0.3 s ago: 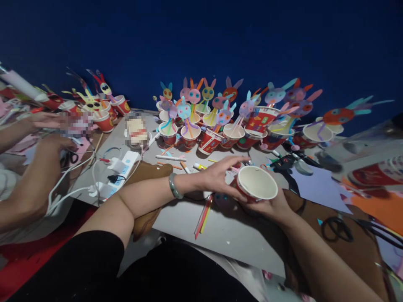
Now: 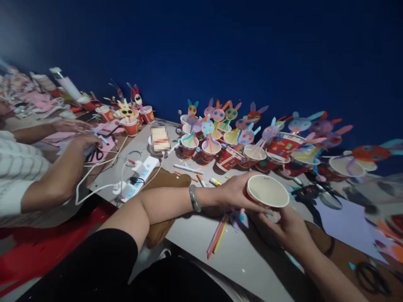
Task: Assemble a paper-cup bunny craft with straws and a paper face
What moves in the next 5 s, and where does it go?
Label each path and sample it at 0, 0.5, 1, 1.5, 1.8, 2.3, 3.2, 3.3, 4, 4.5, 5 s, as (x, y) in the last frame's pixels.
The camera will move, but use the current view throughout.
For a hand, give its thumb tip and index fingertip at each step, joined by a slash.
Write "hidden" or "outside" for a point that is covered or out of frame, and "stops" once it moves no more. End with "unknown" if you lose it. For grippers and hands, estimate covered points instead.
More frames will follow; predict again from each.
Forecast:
red paper cup: (266, 195) (260, 182) (259, 180) (253, 171) (255, 175) (261, 189) (268, 204) (263, 203) (260, 202) (256, 193) (257, 189)
bunch of pink, red and yellow straws: (218, 235) (217, 232) (219, 223) (288, 202) (319, 180) (355, 191) (349, 209) (344, 205) (326, 189) (323, 189) (315, 188)
left hand: (273, 216)/(271, 180) (271, 202)/(263, 167) (272, 199)/(263, 165) (268, 188)/(254, 158) (269, 193)/(257, 162) (274, 214)/(265, 174) (271, 226)/(272, 189) (270, 228)/(267, 188) (262, 219)/(263, 186) (264, 210)/(252, 178) (262, 202)/(260, 175)
right hand: (255, 212)/(258, 206) (214, 232)/(224, 244) (222, 232)/(229, 242) (285, 214)/(281, 200) (306, 184)/(311, 182) (329, 190)/(324, 189) (317, 202)/(314, 201) (315, 199)/(312, 195) (307, 186)/(300, 185) (302, 186)/(296, 186) (298, 185)/(294, 184)

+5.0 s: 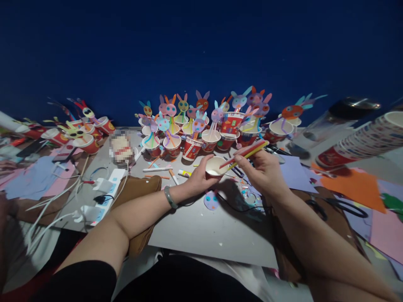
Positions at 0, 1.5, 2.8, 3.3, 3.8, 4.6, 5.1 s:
red paper cup: (216, 169) (211, 167) (212, 161) stops
bunch of pink, red and yellow straws: (244, 155) (235, 164) (229, 166) (226, 176) (224, 170) stops
left hand: (222, 179)/(216, 155) (222, 176)/(222, 179) (222, 172)/(220, 169) (220, 179)/(219, 181) (221, 168)/(216, 172) (220, 174)/(213, 176) (218, 164)/(220, 166)
right hand: (236, 156)/(234, 156) (224, 171)/(224, 169) (224, 163)/(225, 165) (220, 173)/(223, 180) (221, 167)/(222, 172) (220, 170)/(222, 176) (219, 170)/(219, 174)

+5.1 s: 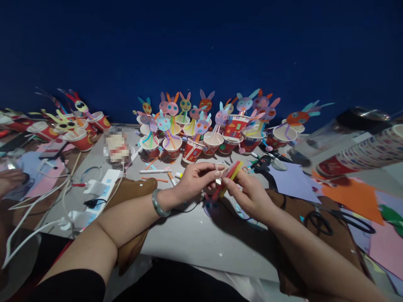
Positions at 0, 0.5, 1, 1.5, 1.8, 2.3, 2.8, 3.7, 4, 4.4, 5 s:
bunch of pink, red and yellow straws: (228, 180) (227, 181) (225, 181) (227, 181) (225, 183) (223, 183) (223, 184) (221, 183) (225, 184) (220, 186) (209, 173)
left hand: (224, 172)/(224, 172) (223, 173)/(226, 173) (223, 174)/(226, 173) (223, 171)/(221, 171) (222, 171)/(221, 171) (223, 173)/(221, 175) (223, 175)/(222, 182) (220, 167)/(223, 173) (223, 172)/(227, 180) (228, 178)/(242, 184) (211, 160)/(215, 170)
right hand: (223, 178)/(223, 181) (222, 179)/(220, 184) (220, 181)/(218, 184) (223, 178)/(225, 182) (221, 181)/(220, 183) (218, 183)/(217, 184) (218, 184)/(220, 186) (215, 182)/(218, 193) (218, 186)/(224, 198) (215, 187)/(222, 202) (211, 190)/(217, 192)

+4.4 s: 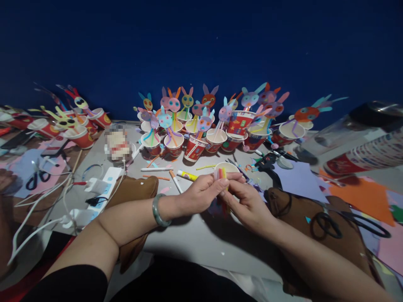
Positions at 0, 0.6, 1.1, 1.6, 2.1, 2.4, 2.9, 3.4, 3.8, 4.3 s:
bunch of pink, red and yellow straws: (224, 186) (212, 172) (211, 178) (213, 180) (212, 181) (212, 184) (218, 188) (218, 186) (219, 186) (221, 185)
left hand: (233, 178)/(248, 184) (214, 159)/(219, 169) (215, 161)/(219, 171) (224, 166)/(227, 179) (225, 165)/(226, 178) (230, 171)/(227, 184) (232, 181)/(224, 194) (232, 175)/(231, 189) (231, 180)/(226, 197) (231, 185)/(230, 198)
right hand: (218, 187)/(226, 202) (214, 189)/(221, 192) (219, 188)/(213, 183) (223, 186)/(220, 187) (226, 184)/(222, 185) (225, 182)/(227, 184) (226, 184)/(231, 173) (229, 182)/(235, 181) (230, 180)/(234, 181) (230, 181)/(231, 173)

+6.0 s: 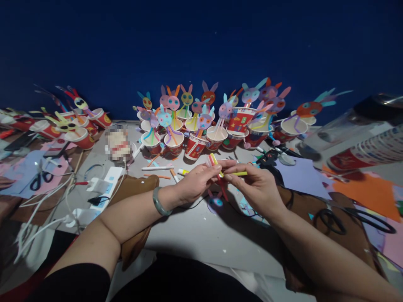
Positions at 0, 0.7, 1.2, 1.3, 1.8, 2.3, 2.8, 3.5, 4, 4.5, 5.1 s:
bunch of pink, red and yellow straws: (219, 174) (221, 181) (219, 184) (217, 183) (220, 184) (222, 188) (222, 198) (221, 195) (222, 193) (220, 195) (225, 190)
left hand: (224, 165)/(237, 164) (230, 163)/(222, 179) (231, 169)/(221, 184) (231, 170)/(224, 182) (232, 175)/(230, 190) (232, 182)/(229, 193) (238, 204)/(227, 208) (236, 187)/(235, 205) (240, 195)/(228, 215) (240, 192)/(237, 208) (237, 190)/(237, 203)
right hand: (225, 174)/(225, 174) (227, 181)/(224, 179) (226, 182)/(220, 185) (227, 183)/(221, 186) (227, 184)/(230, 176) (228, 182)/(224, 165) (228, 195)/(221, 182) (230, 182)/(229, 181) (227, 187)/(223, 184) (226, 179)/(227, 183) (231, 174)/(231, 178)

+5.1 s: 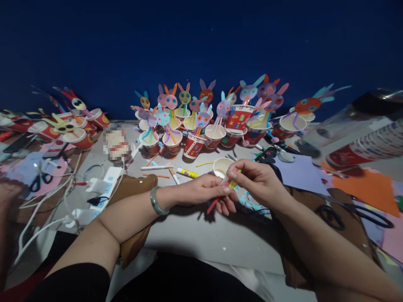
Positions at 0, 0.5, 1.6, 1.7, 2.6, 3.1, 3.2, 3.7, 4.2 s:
left hand: (235, 187)/(236, 200) (238, 190)/(228, 201) (232, 187)/(223, 197) (233, 187)/(224, 198) (234, 187)/(235, 198) (235, 193)/(235, 201) (235, 191)/(234, 198) (236, 187)/(230, 197) (231, 180)/(228, 196)
right hand: (229, 172)/(229, 176) (229, 170)/(230, 176) (223, 175)/(224, 179) (223, 176)/(224, 179) (228, 178)/(227, 177) (227, 181)/(231, 182) (227, 179)/(232, 182) (223, 179)/(223, 182) (225, 175)/(227, 180)

